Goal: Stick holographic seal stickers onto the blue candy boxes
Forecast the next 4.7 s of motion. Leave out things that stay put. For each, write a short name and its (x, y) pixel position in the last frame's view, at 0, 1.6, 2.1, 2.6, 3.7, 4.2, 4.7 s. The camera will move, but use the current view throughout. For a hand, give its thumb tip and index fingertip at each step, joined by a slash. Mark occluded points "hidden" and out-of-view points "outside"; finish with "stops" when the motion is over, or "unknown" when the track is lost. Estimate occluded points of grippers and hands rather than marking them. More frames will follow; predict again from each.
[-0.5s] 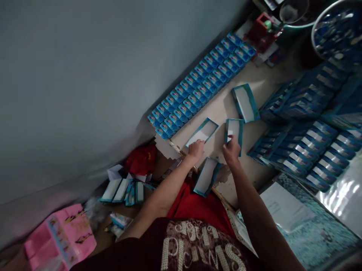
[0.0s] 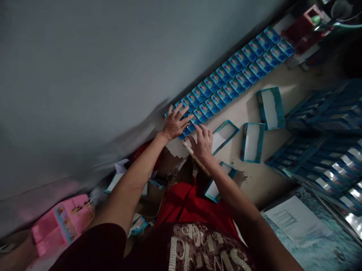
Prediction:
teal cardboard tray: (253, 142) (254, 131) (241, 144) (238, 142) (238, 142) (238, 142) hidden
bunch of blue candy boxes: (187, 126) (271, 142) (255, 132) (258, 132) stops
bunch of blue candy boxes: (204, 111) (204, 111) (204, 111) (204, 111) (198, 114) (240, 154) (239, 147)
left hand: (188, 124)/(190, 117) (239, 158)/(242, 160) (230, 153)/(230, 155) (189, 150)/(194, 151) (183, 133)/(188, 124) (219, 158)/(220, 148) (235, 156)/(232, 144)
right hand: (189, 136)/(194, 127) (259, 149)/(294, 134) (247, 139)/(266, 123) unknown

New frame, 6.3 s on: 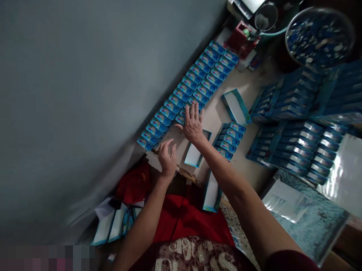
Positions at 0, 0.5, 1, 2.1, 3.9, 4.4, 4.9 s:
teal cardboard tray: (236, 107) (236, 107) (241, 111) (230, 112) hidden hidden hidden
bunch of blue candy boxes: (187, 114) (189, 114) (275, 79) (238, 92) (243, 90) stops
bunch of blue candy boxes: (202, 95) (202, 95) (202, 95) (202, 95) (230, 108) stops
right hand: (175, 122)/(186, 107) (183, 124)/(182, 103) (265, 84)/(310, 52) (226, 99)/(238, 79) (227, 118)/(229, 103) (228, 116)/(232, 100) (223, 121)/(233, 99)

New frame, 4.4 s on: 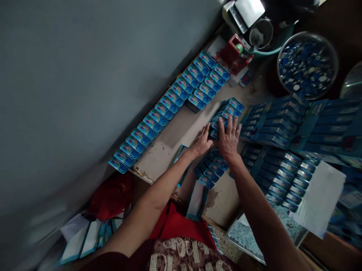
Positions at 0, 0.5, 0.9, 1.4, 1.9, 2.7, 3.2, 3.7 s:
teal cardboard tray: (181, 162) (181, 170) (184, 153) (181, 147) (179, 154) (180, 152) stops
bunch of blue candy boxes: (201, 98) (201, 98) (201, 98) (197, 100) (183, 139) (184, 134) stops
bunch of blue candy boxes: (217, 78) (217, 78) (217, 78) (217, 78) (217, 78) (217, 78) (212, 80) (180, 181)
left hand: (210, 141)/(211, 123) (184, 150)/(185, 139) (176, 148)/(176, 141) (175, 154)/(168, 146) (172, 147)/(173, 141) (173, 148)/(175, 142) (160, 161)/(159, 154) (159, 173)/(162, 167)
right hand: (214, 133)/(219, 118) (208, 138)/(221, 117) (191, 104)/(206, 83) (192, 105)/(203, 83) (182, 149)/(183, 126) (178, 148)/(176, 128) (205, 82)/(225, 62) (184, 186)/(186, 166)

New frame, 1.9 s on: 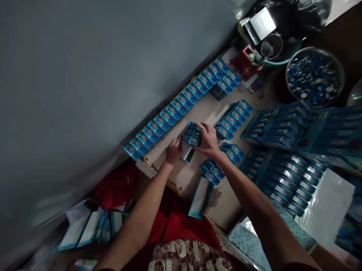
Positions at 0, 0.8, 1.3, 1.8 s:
bunch of blue candy boxes: (227, 84) (227, 84) (224, 84) (191, 168)
left hand: (180, 143)/(182, 138) (182, 144)/(183, 139) (168, 154)/(168, 149) (168, 164)/(170, 160)
right hand: (191, 144)/(195, 123) (187, 143)/(188, 125) (217, 86)/(237, 70) (194, 176)/(199, 154)

